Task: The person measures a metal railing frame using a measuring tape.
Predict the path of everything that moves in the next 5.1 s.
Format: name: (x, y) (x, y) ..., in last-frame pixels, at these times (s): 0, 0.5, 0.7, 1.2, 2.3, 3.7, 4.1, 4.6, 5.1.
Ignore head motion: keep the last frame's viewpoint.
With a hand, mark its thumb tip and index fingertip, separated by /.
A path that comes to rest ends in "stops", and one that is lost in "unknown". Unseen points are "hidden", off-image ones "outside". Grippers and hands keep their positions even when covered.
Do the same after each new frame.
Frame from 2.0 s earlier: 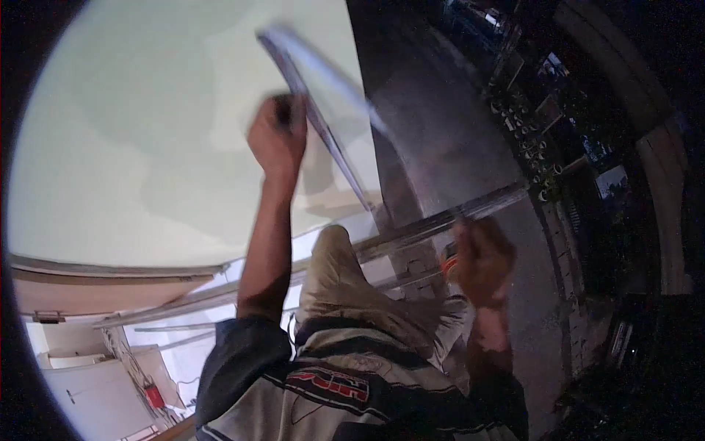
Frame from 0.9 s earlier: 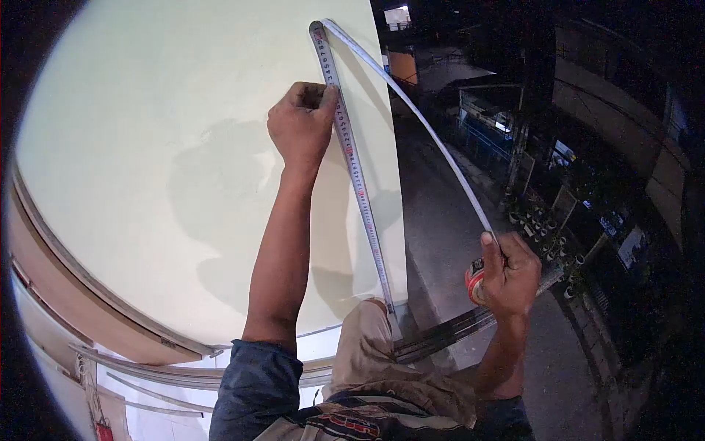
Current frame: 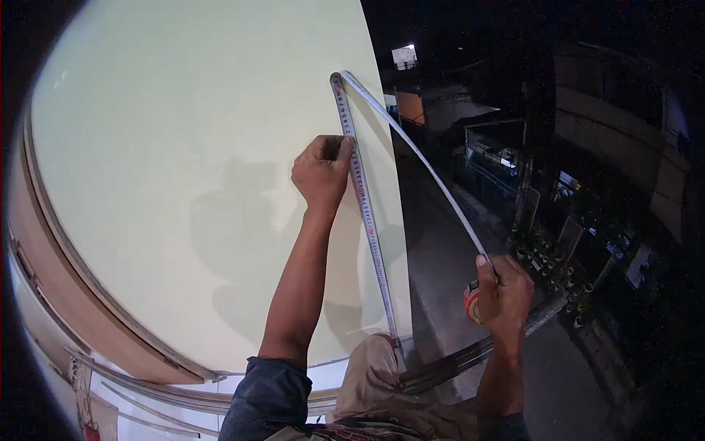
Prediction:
red tape measure: (471, 302) (471, 303) (470, 303) (468, 303) (469, 303) (659, 227) (650, 183) (632, 216) (624, 234)
left hand: (350, 139)/(340, 143) (351, 140)/(341, 145) (349, 139)/(342, 145) (351, 140)/(342, 145) (349, 141)/(336, 135) (353, 133)/(348, 91) (373, 127)/(354, 115) (392, 135)/(356, 117) (393, 140)/(357, 118)
right hand: (485, 260)/(488, 268) (483, 261)/(485, 267) (482, 261)/(484, 266) (481, 260)/(482, 268) (483, 260)/(484, 267) (608, 167)/(610, 194) (568, 46)/(596, 91) (563, 60)/(591, 104) (557, 60)/(586, 101)

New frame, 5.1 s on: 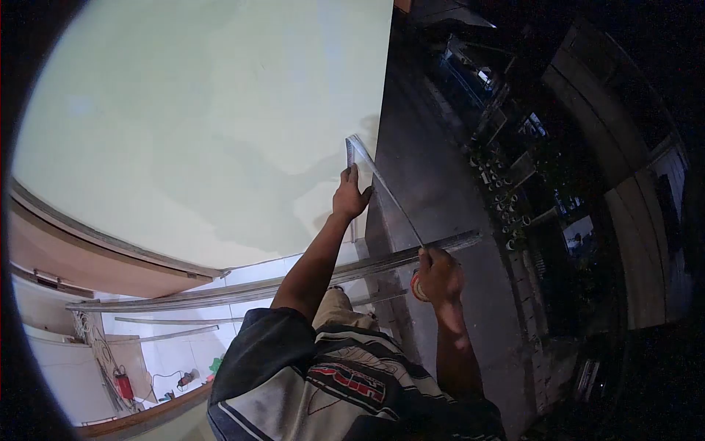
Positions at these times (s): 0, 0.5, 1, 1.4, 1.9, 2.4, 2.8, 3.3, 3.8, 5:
red tape measure: (419, 287) (419, 286) (419, 285) (418, 283) (414, 282) (414, 281) (414, 281) (415, 279) (415, 280) (393, 237)
left hand: (370, 189)/(353, 164) (371, 190)/(352, 165) (381, 190)/(351, 160) (382, 190)/(349, 157) (380, 191)/(350, 156) (376, 192)/(351, 156) (376, 194)/(352, 159) (374, 197)/(351, 169) (377, 198)/(352, 169) (362, 176)/(352, 174)
right hand: (423, 252)/(427, 259) (423, 250)/(429, 261) (423, 249)/(429, 258) (423, 247)/(429, 257) (422, 247)/(425, 257) (421, 245)/(425, 257) (422, 245)/(424, 255) (421, 245)/(425, 254) (420, 244)/(424, 254) (417, 273)/(421, 274)

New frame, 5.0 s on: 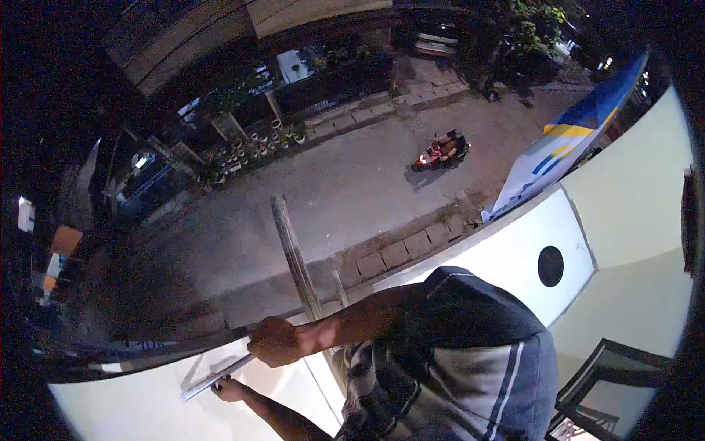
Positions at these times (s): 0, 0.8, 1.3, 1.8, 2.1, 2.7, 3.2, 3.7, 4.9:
red tape measure: (251, 355) (308, 379) (345, 390) (404, 397) (422, 375) (443, 329) (435, 302) (433, 305) (418, 382)
left hand: (210, 373)/(213, 378) (279, 384)/(276, 382) (364, 408)/(365, 403) (390, 412)/(388, 408) (404, 408)/(402, 406) (413, 348)/(403, 346) (410, 350)/(397, 352) (414, 351)/(404, 352) (422, 374)/(406, 376)
right hand: (268, 355)/(269, 350) (284, 387)/(284, 383) (351, 403)/(345, 400) (393, 402)/(387, 400) (414, 383)/(411, 377) (424, 338)/(430, 332) (412, 311)/(417, 306) (413, 317)/(419, 311) (405, 393)/(407, 391)

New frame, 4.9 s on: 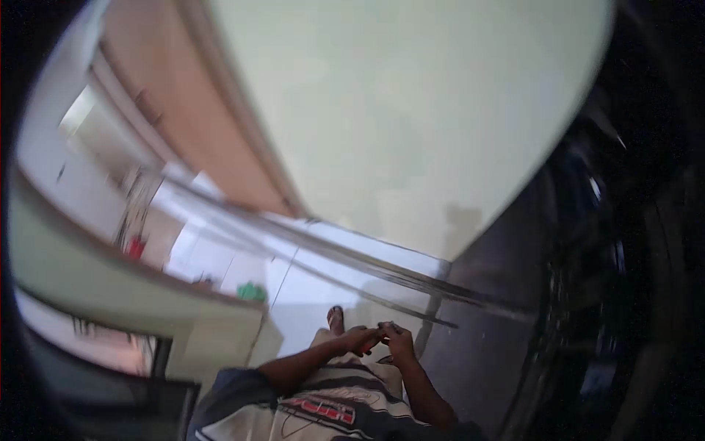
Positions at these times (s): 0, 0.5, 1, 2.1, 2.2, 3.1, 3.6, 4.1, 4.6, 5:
red tape measure: (374, 340) (270, 273) (224, 242) (150, 257) (140, 251) (119, 208) (147, 214) (155, 217) (154, 224) (146, 218)
long square steel tube: (303, 267) (303, 267) (303, 267) (303, 267) (303, 267) (303, 267) (303, 267) (185, 236) stops
left hand: (375, 346)/(382, 333) (271, 279)/(272, 287) (228, 246)/(234, 257) (145, 257)/(149, 256) (136, 249)/(141, 251) (121, 203)/(122, 206) (147, 213)/(147, 214) (155, 216)/(156, 217) (157, 223)/(158, 224) (150, 218)/(151, 219)
right hand: (383, 325)/(378, 327) (306, 218)/(305, 225) (231, 190)/(234, 194) (145, 198)/(149, 199) (139, 192)/(143, 193) (148, 192)/(148, 195) (168, 220)/(171, 217) (178, 227)/(180, 223) (167, 227)/(169, 225) (180, 231)/(182, 230)

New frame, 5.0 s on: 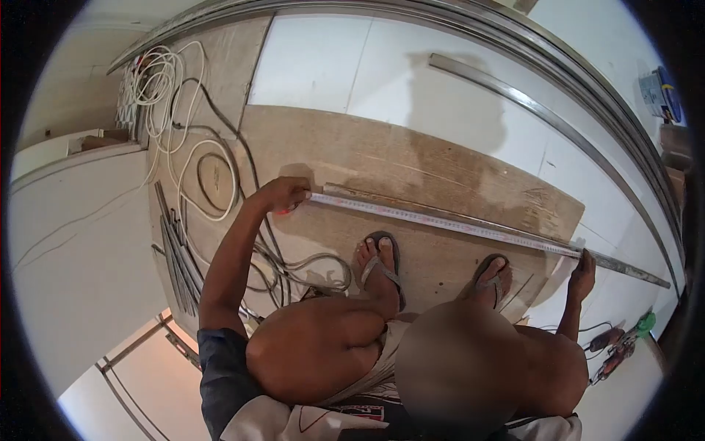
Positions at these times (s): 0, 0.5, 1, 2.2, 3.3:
red tape measure: (289, 205) (316, 192) stops

